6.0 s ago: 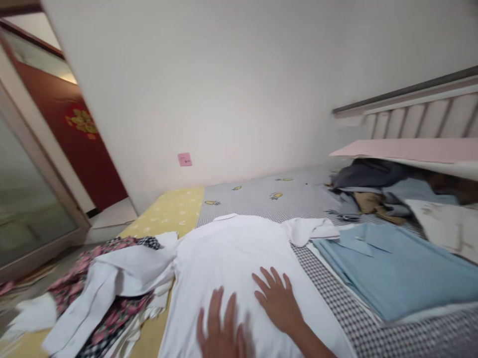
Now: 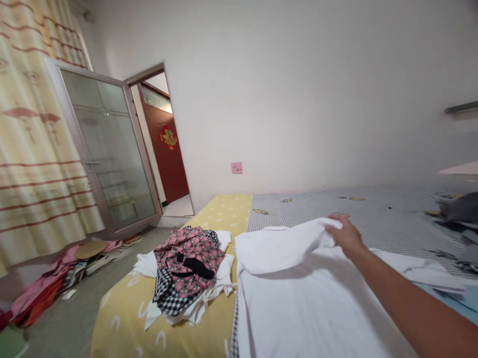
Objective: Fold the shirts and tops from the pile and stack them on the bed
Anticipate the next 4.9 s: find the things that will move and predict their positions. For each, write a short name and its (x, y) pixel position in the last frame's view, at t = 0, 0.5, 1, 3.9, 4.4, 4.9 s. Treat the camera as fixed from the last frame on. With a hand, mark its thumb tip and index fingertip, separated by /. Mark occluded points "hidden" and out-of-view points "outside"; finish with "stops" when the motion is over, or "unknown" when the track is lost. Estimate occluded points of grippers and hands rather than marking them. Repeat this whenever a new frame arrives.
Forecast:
white long-sleeved shirt: (302, 303) (319, 324) (336, 338) (337, 350) (333, 331) (333, 331)
right hand: (327, 228)/(329, 220) (394, 247)/(395, 233) (319, 335)/(319, 352) outside outside (294, 276)/(285, 266)

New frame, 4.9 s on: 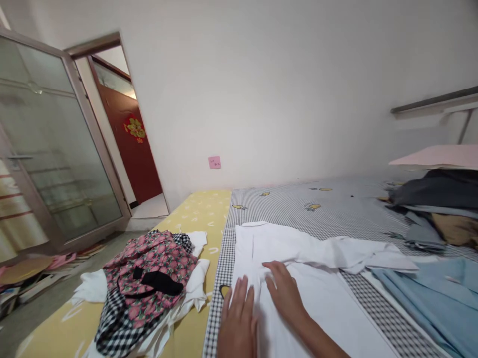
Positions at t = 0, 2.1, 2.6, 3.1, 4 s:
white long-sleeved shirt: (306, 313) (296, 314) (297, 303) (297, 305) (297, 309)
left hand: (245, 312)/(253, 290) (246, 271)/(243, 258) (246, 273)/(243, 259) (247, 271)/(245, 258) (248, 271)/(246, 264)
right hand: (271, 278)/(263, 267) (340, 234)/(344, 237) (335, 249)/(342, 242) unknown

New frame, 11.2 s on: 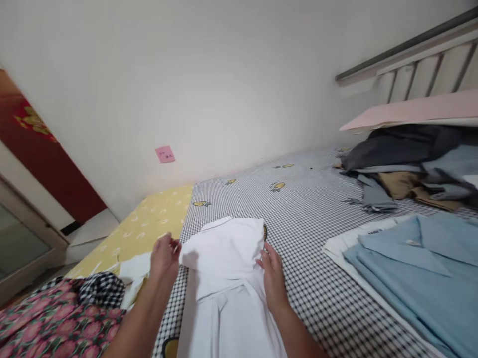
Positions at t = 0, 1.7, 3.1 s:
left hand: (173, 233)/(168, 243) (197, 349)/(203, 312) (238, 238)/(252, 234)
right hand: (265, 251)/(263, 244) (243, 264)/(233, 257) (242, 265)/(238, 251)

